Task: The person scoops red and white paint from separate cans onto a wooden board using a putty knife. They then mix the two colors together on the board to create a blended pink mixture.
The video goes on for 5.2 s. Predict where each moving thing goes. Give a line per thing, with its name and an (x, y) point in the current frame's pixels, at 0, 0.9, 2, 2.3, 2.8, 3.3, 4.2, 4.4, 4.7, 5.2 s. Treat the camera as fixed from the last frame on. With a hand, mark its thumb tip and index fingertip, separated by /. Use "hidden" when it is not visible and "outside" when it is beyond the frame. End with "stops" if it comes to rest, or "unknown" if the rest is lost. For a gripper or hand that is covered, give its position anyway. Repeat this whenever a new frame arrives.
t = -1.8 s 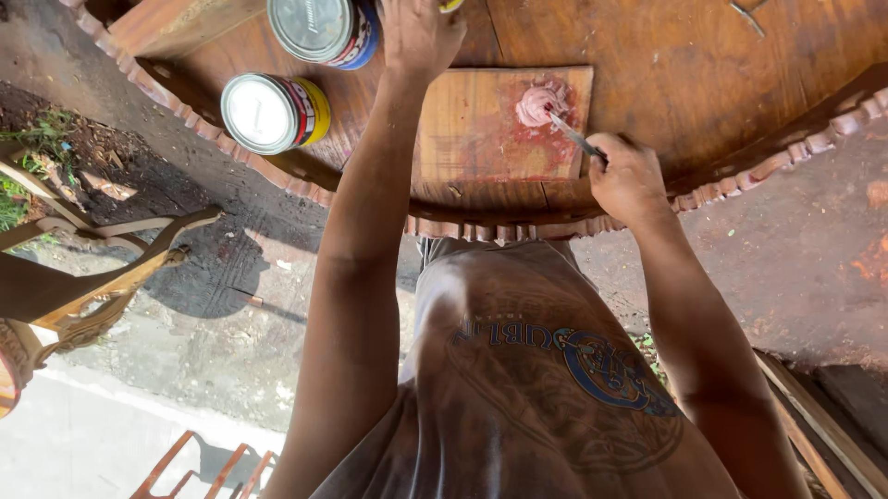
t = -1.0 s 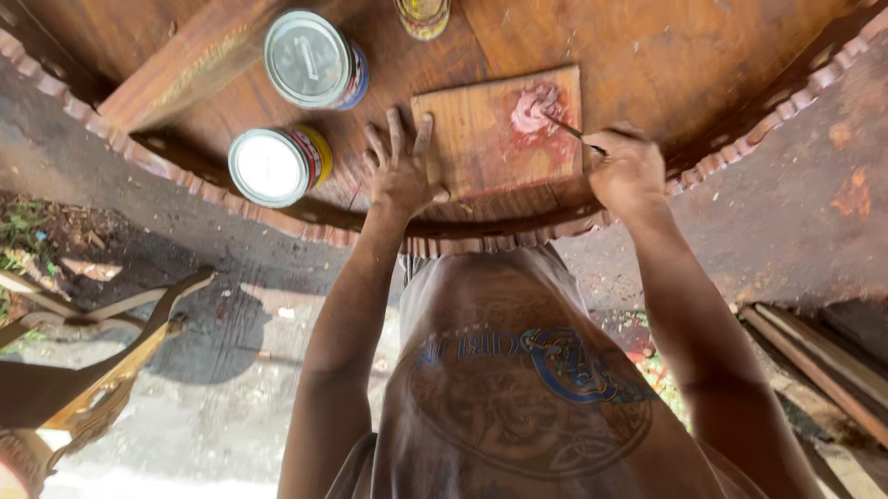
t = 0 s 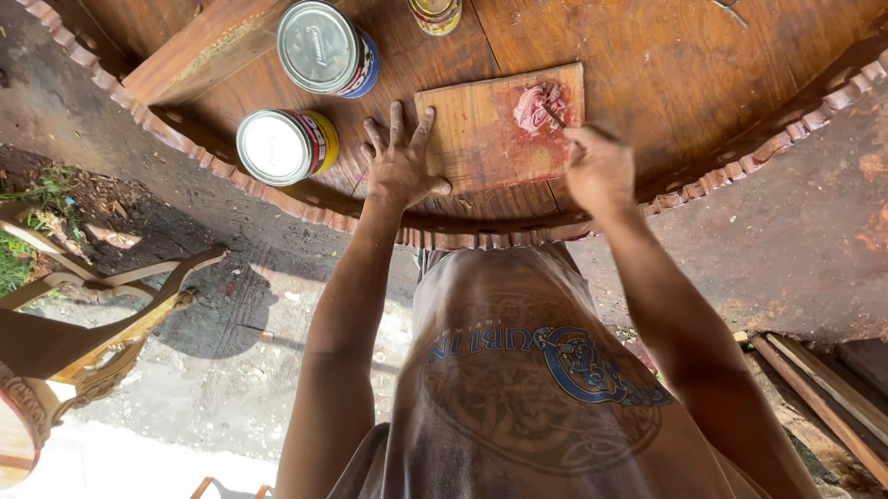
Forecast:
putty knife: (563, 128) (535, 152) (544, 159) (554, 145) (549, 167) (545, 150) (537, 163) (543, 143) (545, 155) (585, 121)
right hand: (568, 162)/(557, 155) (557, 163)/(547, 155) (560, 163)/(543, 151) (555, 165)/(548, 154) (556, 164)/(547, 157) (562, 164)/(552, 151) (563, 168)/(554, 160) (568, 170)/(558, 160) (563, 167)/(557, 157) (595, 152)/(584, 138)

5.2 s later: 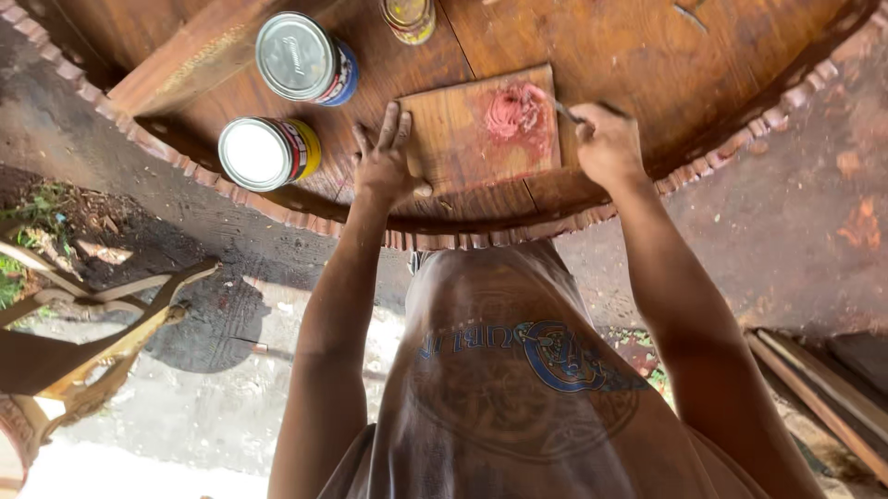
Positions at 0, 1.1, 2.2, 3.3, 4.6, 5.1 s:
putty knife: (568, 115) (535, 152) (565, 111) (543, 105) (541, 139) (527, 132)
right hand: (580, 144)/(568, 131) (559, 155)/(547, 146) (576, 137)/(566, 128) (542, 144)/(539, 135) (558, 147)/(540, 138) (558, 131)/(549, 125)

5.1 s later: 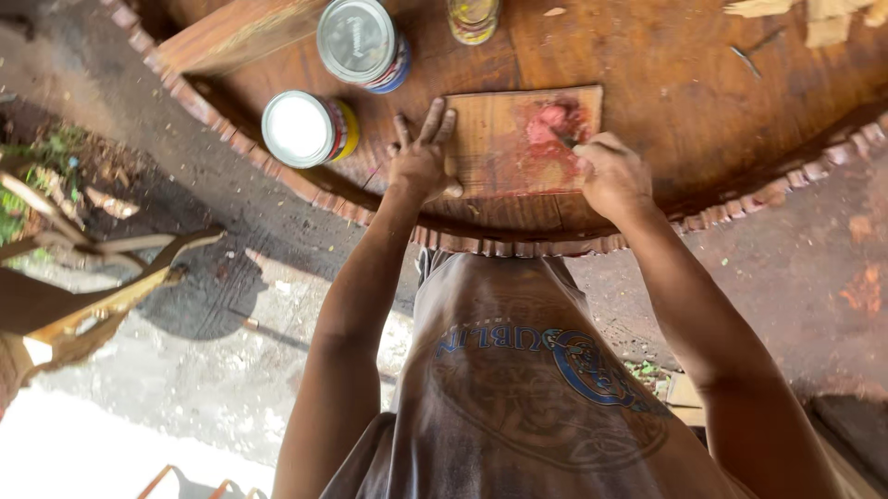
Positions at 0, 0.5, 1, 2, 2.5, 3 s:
putty knife: (570, 143) (587, 149) (598, 131) (595, 115) (597, 131) (575, 149)
right hand: (601, 147)/(594, 140) (612, 150)/(603, 141) (610, 161)/(605, 152) (594, 159)/(585, 148) (608, 149)/(602, 144) (593, 182)/(581, 161)

